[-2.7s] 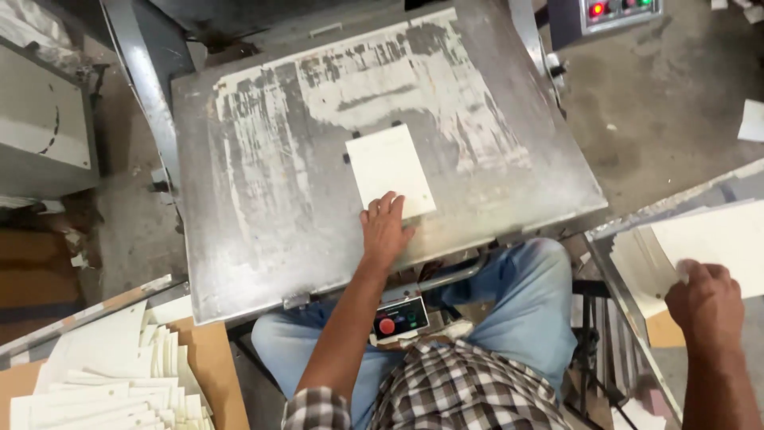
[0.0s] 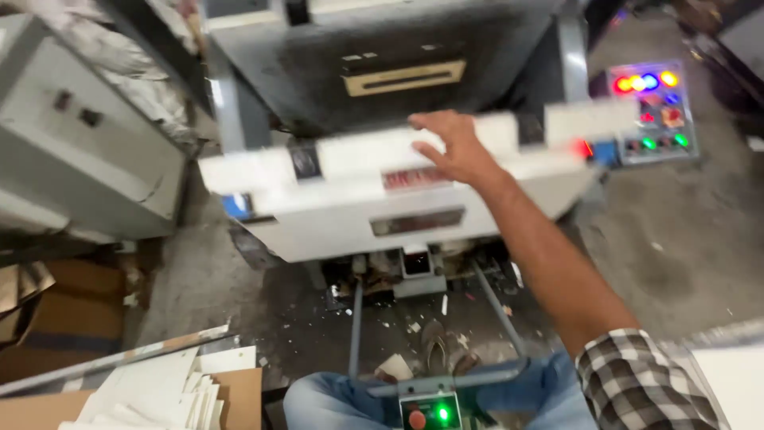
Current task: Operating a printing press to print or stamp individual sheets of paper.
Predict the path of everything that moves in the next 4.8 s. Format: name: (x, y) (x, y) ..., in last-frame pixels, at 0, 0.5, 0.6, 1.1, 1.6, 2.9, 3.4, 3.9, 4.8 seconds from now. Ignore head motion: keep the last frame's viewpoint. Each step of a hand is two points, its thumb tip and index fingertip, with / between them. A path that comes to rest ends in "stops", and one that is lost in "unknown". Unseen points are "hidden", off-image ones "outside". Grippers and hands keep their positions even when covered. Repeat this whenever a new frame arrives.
white paper sheet: (734, 385) (734, 385) (753, 379) (762, 386) (763, 376) (430, 266) (429, 266) (430, 275) hidden
right hand: (416, 147)/(415, 121) (607, 345)/(615, 336) (648, 368)/(672, 348) (707, 405)/(726, 382) (739, 407)/(736, 398) (458, 301)/(444, 287) (459, 304)/(443, 289) (426, 296)/(437, 270) (629, 351)/(650, 330)

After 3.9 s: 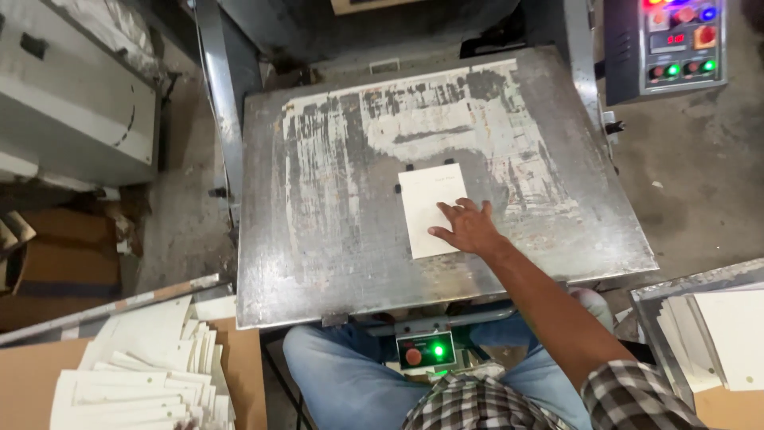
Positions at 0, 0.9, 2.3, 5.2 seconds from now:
white paper sheet: (434, 210) hidden (441, 148) hidden
white paper sheet: (735, 338) (735, 338) outside hidden
left hand: (235, 405)/(224, 392) (377, 336)/(384, 323) (449, 222)/(447, 206) unknown
right hand: (430, 232)/(442, 205) (635, 288)/(660, 268) (745, 340)/(742, 334) (473, 207)/(478, 190)

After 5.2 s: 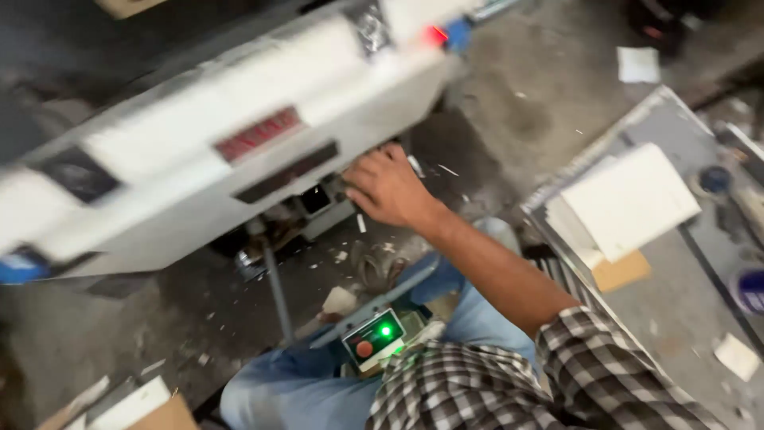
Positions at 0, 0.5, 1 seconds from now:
white paper sheet: (629, 201) (629, 185) (636, 186)
right hand: (351, 195)/(349, 177) (564, 224)/(598, 190) (588, 227)/(601, 200)

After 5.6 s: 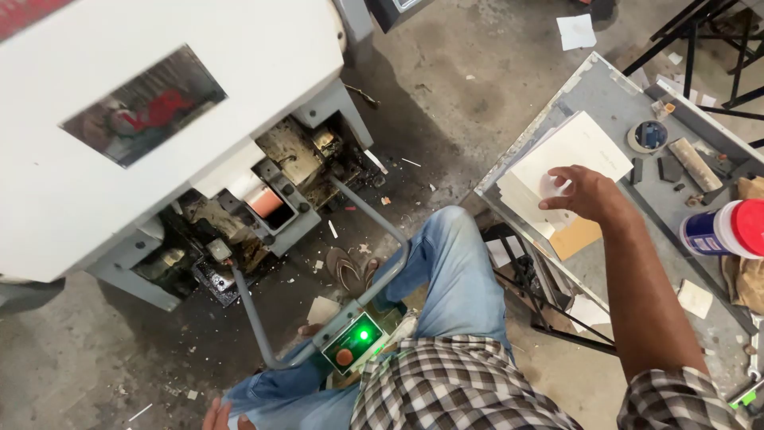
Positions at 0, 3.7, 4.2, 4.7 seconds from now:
right hand: (542, 208)/(552, 175) (474, 190)/(479, 176) (530, 208)/(549, 179) (540, 209)/(551, 179)

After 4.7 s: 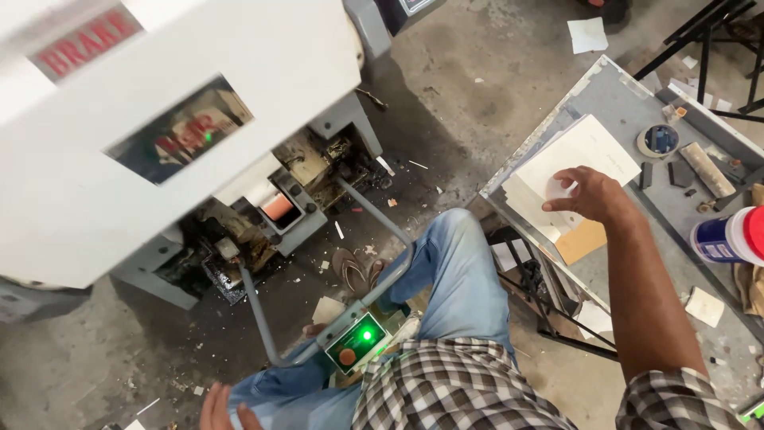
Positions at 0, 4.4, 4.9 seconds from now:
white paper sheet: (581, 166) hidden (181, 99)
right hand: (546, 210)/(558, 181) (549, 205)/(559, 179) (584, 191)/(580, 186)

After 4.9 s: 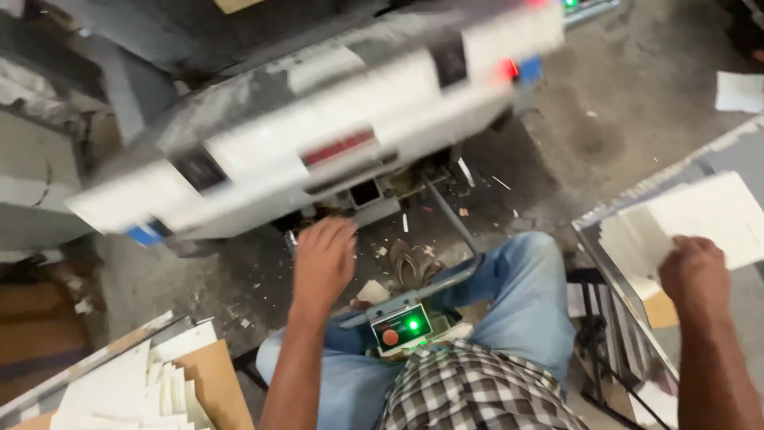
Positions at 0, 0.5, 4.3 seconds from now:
white paper sheet: (325, 67) (362, 185) hidden
white paper sheet: (707, 223) (710, 177) hidden
white paper sheet: hidden (665, 238) (688, 225)
left hand: (350, 241)/(351, 227) (383, 230)/(384, 212) (276, 335)/(265, 319)
right hand: (679, 252)/(675, 245) (714, 216)/(705, 217) (625, 255)/(645, 232)

